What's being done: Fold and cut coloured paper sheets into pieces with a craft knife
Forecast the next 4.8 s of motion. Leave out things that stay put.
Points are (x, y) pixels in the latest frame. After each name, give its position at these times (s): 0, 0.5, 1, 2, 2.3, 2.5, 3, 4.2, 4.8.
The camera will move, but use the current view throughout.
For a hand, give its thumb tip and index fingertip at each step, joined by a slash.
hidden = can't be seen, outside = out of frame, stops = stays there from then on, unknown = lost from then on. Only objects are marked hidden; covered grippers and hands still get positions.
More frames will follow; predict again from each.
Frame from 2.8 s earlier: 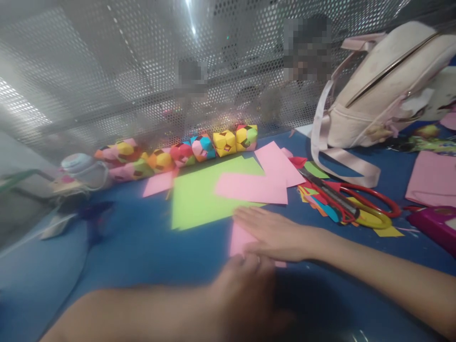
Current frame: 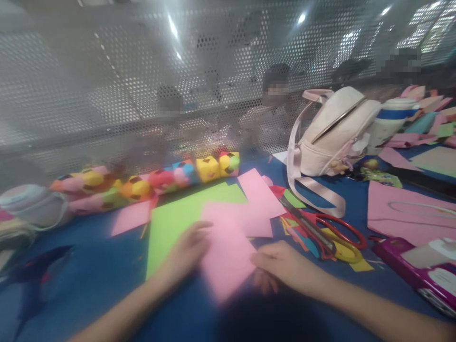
folded pink paper square: (227, 263) (223, 262) (219, 263) (228, 272) (232, 272) (233, 272) (232, 279) (233, 281) (239, 288)
red craft knife: (308, 226) (308, 226) (308, 226) (315, 230) (325, 234) (311, 258) (294, 257) (306, 293) (306, 302)
left hand: (213, 238)/(212, 228) (204, 250)/(210, 232) (200, 249)/(208, 236) (210, 259)/(215, 249) (213, 259)/(218, 249) (214, 259)/(222, 240) (213, 260)/(220, 253) (214, 259)/(213, 250) (236, 281)/(252, 269)
right hand: (246, 253)/(258, 279) (247, 254)/(261, 276) (262, 240)/(259, 230) (316, 240)/(312, 225) (334, 246)/(326, 229) (336, 282)/(316, 251) (313, 275)/(295, 256) (344, 305)/(314, 284) (335, 313)/(309, 294)

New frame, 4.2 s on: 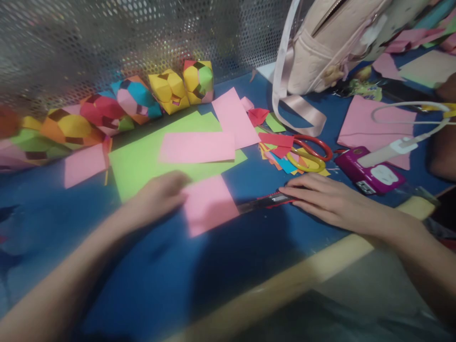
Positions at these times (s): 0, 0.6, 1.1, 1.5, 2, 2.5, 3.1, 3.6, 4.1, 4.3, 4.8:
folded pink paper square: (209, 205) (216, 209) stops
red craft knife: (271, 200) (270, 207) (271, 212) (271, 215) (272, 219) (269, 225) (267, 229) (267, 240) (262, 243) (261, 245) (255, 249)
left hand: (188, 192)/(188, 186) (212, 205)/(227, 194) (212, 205)/(229, 194) (212, 205)/(226, 193) (213, 204)/(227, 193) stops
right hand: (299, 202)/(278, 194) (291, 209)/(273, 201) (292, 216)/(276, 208) (292, 220)/(277, 211) (291, 225)/(276, 215) (291, 232)/(274, 221) (290, 235)/(271, 224) (292, 250)/(273, 235) (288, 251)/(272, 237) (285, 252)/(269, 237) (279, 253)/(264, 240)

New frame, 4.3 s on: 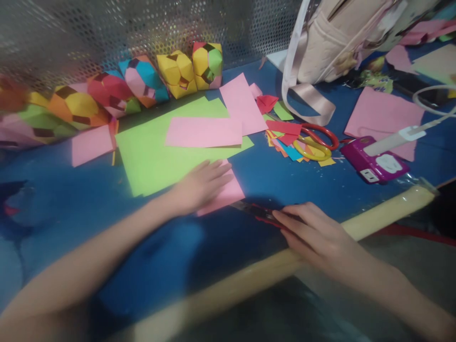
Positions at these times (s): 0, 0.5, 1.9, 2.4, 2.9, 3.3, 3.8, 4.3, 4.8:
red craft knife: (268, 216) (263, 218) (251, 222) (247, 224) (242, 226) (238, 226) (264, 201) (291, 150) (306, 144)
left hand: (219, 190)/(231, 178) (220, 190)/(233, 178) (221, 189)/(233, 177) (222, 190)/(233, 178) (222, 190)/(233, 179) (222, 190)/(233, 178) (222, 190)/(233, 178) (221, 189)/(231, 176) (217, 183)/(230, 163)
right hand: (288, 230)/(273, 216) (281, 231)/(268, 218) (269, 233)/(254, 220) (265, 234)/(248, 222) (260, 235)/(245, 224) (259, 236)/(241, 224) (283, 208)/(269, 196) (284, 156)/(282, 147) (225, 174)/(215, 166)

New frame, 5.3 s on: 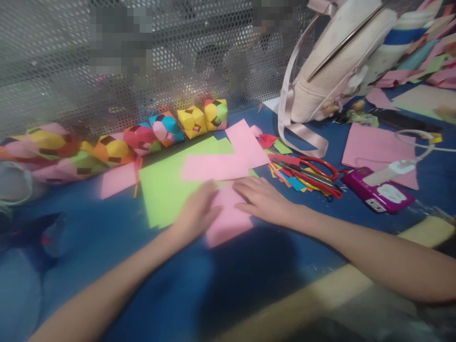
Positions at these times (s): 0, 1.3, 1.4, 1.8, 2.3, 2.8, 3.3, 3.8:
folded pink paper square: (227, 216) (227, 214) (228, 215) (229, 216) (226, 218) (223, 219) (217, 208) (224, 197)
left hand: (218, 206)/(217, 187) (206, 192)/(203, 187) (207, 192)/(204, 188) (206, 196)/(204, 190) (206, 191)/(201, 189) (209, 193)/(202, 189) (203, 199)/(204, 180) (215, 205)/(221, 195)
right hand: (235, 203)/(231, 189) (246, 217)/(238, 208) (247, 217)/(238, 208) (247, 218)/(237, 208) (245, 219)/(232, 207) (246, 219)/(235, 211) (241, 192)/(239, 178) (235, 195)/(228, 195)

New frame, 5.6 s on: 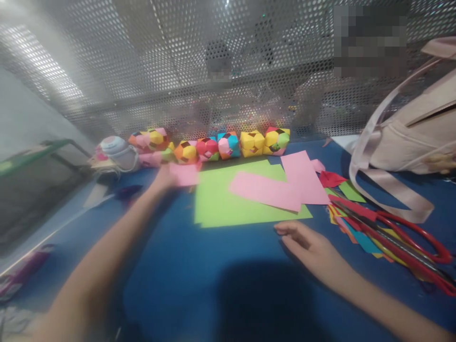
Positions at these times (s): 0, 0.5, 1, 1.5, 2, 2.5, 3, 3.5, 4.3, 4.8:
long pink paper sheet: (266, 191) (266, 191) (266, 191) (266, 191) (258, 193) (280, 234) (282, 236) (273, 229) (273, 237) (277, 243)
right hand: (281, 237)/(276, 231) (283, 242)/(273, 236) (283, 243)/(272, 237) (291, 221)/(287, 210) (302, 215)/(300, 219) (309, 214)/(311, 214) (303, 207)/(311, 214) (302, 213)/(297, 212) (307, 201)/(306, 215) (299, 202)/(297, 217)

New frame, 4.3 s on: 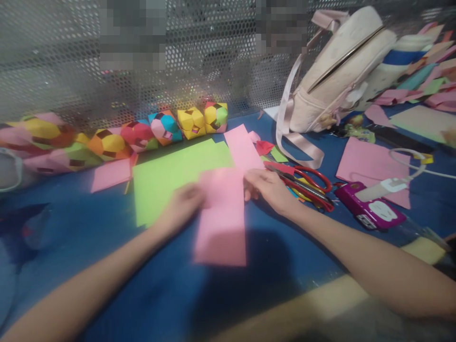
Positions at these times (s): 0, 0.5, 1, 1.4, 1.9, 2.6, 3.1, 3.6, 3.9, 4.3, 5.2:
red craft knife: (304, 189) (304, 189) (304, 189) (304, 189) (304, 189) (288, 200) (292, 204) stops
long pink paper sheet: (222, 217) (226, 220) (227, 222) (230, 241) (230, 249) (232, 245) (234, 248) (232, 247) (230, 249) (229, 251) (232, 255)
red and yellow scissors: (306, 180) (306, 180) (306, 180) (306, 180) (306, 180) (306, 180) (304, 184) (355, 208) (274, 233) (259, 226) (256, 229)
left hand: (205, 194)/(203, 198) (206, 195)/(198, 202) (200, 189)/(193, 197) (197, 179)/(201, 189) (210, 197)/(206, 202) (210, 196)/(206, 202) (209, 197)/(207, 203) (208, 198)/(205, 204) (208, 197)/(201, 203) (207, 197)/(202, 203) (211, 199)/(209, 203)
right hand: (239, 175)/(243, 188) (236, 178)/(238, 191) (233, 191)/(242, 197) (231, 207)/(240, 212) (240, 201)/(240, 209) (295, 199)/(281, 193) (300, 184)/(300, 175) (348, 218)/(343, 189) (272, 238)/(263, 210) (259, 231)/(252, 205) (253, 232)/(246, 209)

